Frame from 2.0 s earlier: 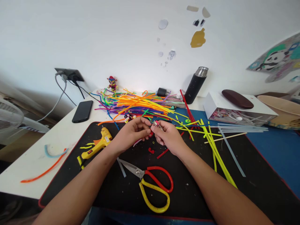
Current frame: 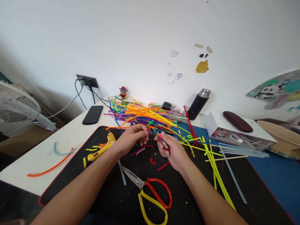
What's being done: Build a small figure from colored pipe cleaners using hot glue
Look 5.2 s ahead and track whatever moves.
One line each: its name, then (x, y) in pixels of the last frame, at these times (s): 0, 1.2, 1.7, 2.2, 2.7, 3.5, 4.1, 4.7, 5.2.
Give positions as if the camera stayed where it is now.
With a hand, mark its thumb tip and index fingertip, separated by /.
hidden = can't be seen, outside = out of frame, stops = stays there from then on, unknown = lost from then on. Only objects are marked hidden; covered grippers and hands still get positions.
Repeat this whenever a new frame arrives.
pink lighter: (164, 142) (157, 141) (158, 144) (156, 146) (156, 146) (157, 141) (159, 137) stops
small red pipe cleaner piece: (148, 129) (152, 134) (153, 137) (153, 139) (153, 140) (153, 136) (153, 137) (154, 143) (155, 141)
left hand: (151, 134)/(146, 133) (153, 137)/(149, 137) (153, 142)/(149, 141) (154, 144)/(151, 143) (155, 145)/(151, 144) (154, 140)/(149, 139) (154, 141)/(149, 139) (157, 142)/(151, 144) (156, 142)/(151, 143)
right hand: (161, 131)/(156, 140) (153, 138)/(158, 149) (151, 145)/(158, 152) (150, 147)/(157, 154) (150, 148)/(156, 154) unknown

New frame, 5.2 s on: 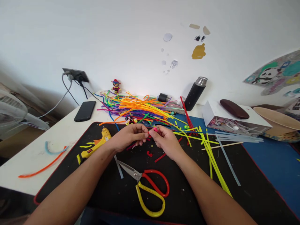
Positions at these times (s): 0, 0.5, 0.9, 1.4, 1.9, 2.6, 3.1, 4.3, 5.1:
pink lighter: (156, 130) (156, 130) (156, 130) (156, 129) (156, 130) (157, 129) (157, 130) (160, 136) (163, 130)
small red pipe cleaner piece: (150, 134) (148, 129) (148, 130) (148, 129) (148, 129) (149, 130) (148, 130) (154, 139) (155, 137)
left hand: (151, 135)/(147, 136) (150, 131)/(145, 131) (150, 133)/(146, 133) (150, 132)/(146, 132) (150, 130)/(145, 131) (151, 133)/(146, 132) (147, 127)/(147, 129) (149, 129)/(147, 129) (150, 144)/(149, 146)
right hand: (149, 130)/(154, 136) (148, 131)/(151, 135) (149, 130)/(152, 135) (149, 131)/(153, 136) (149, 131)/(151, 135) (148, 131)/(151, 134) (149, 131)/(153, 135) (157, 139)/(161, 142) (158, 130)/(161, 134)

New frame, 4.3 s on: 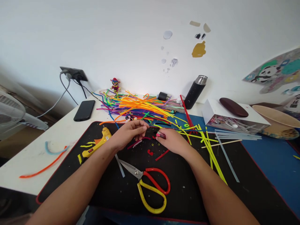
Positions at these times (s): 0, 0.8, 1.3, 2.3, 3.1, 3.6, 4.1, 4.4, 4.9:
pink lighter: (161, 135) (163, 129) (159, 132) (157, 133) (157, 131) (158, 130) (159, 128) (158, 128) (154, 133)
small red pipe cleaner piece: (150, 153) (150, 153) (151, 152) (148, 135) (148, 133) (148, 135) (150, 131) (149, 127) (148, 127)
left hand: (150, 128)/(147, 128) (151, 143)/(150, 145) (146, 150)/(149, 152) (151, 137)/(149, 136) (152, 132)/(147, 132) (152, 133)/(147, 134) (154, 134)/(148, 137) (150, 129)/(145, 133) (149, 129)/(144, 132)
right hand: (157, 138)/(161, 141) (158, 129)/(162, 133) (154, 133)/(156, 136) (150, 135)/(154, 138) (148, 133)/(151, 136) (149, 131)/(151, 135) (151, 128)/(153, 132) (151, 128)/(154, 134) (147, 132)/(156, 142)

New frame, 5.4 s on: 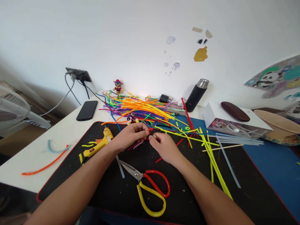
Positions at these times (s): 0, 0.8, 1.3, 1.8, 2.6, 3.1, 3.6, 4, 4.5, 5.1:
pink lighter: (156, 137) (155, 137) (154, 137) (155, 138) (157, 132) (160, 129) (162, 128) (159, 131) (159, 132) (156, 135)
small red pipe cleaner piece: (151, 130) (152, 132) (151, 132) (152, 133) (150, 130) (151, 131) (150, 128) (151, 130) (152, 131) (148, 137)
right hand: (149, 137)/(157, 144) (149, 139)/(156, 145) (149, 138)/(155, 146) (148, 139)/(155, 146) (150, 133)/(157, 138) (154, 128)/(158, 135) (154, 127)/(157, 133) (151, 132)/(153, 135) (152, 132)/(154, 135) (149, 137)/(152, 139)

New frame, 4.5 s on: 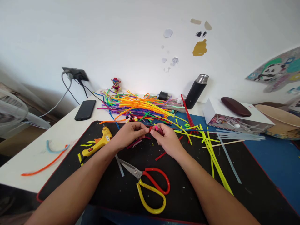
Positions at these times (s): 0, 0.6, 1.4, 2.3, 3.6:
small red pipe cleaner piece: (150, 129) (147, 135) (148, 130) (149, 139) (147, 144)
left hand: (151, 131)/(146, 134) (153, 133)/(147, 133) (149, 127)/(145, 129) (149, 138)/(145, 139) (130, 113)/(126, 121)

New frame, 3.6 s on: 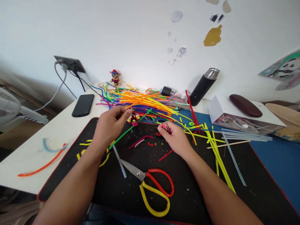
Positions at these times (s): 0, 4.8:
small red pipe cleaner piece: (158, 134) (150, 134)
yellow hot glue gun: (85, 152) (137, 145)
left hand: (132, 113)/(128, 120) (139, 154)/(131, 157)
right hand: (159, 128)/(159, 132) (154, 133)/(155, 135)

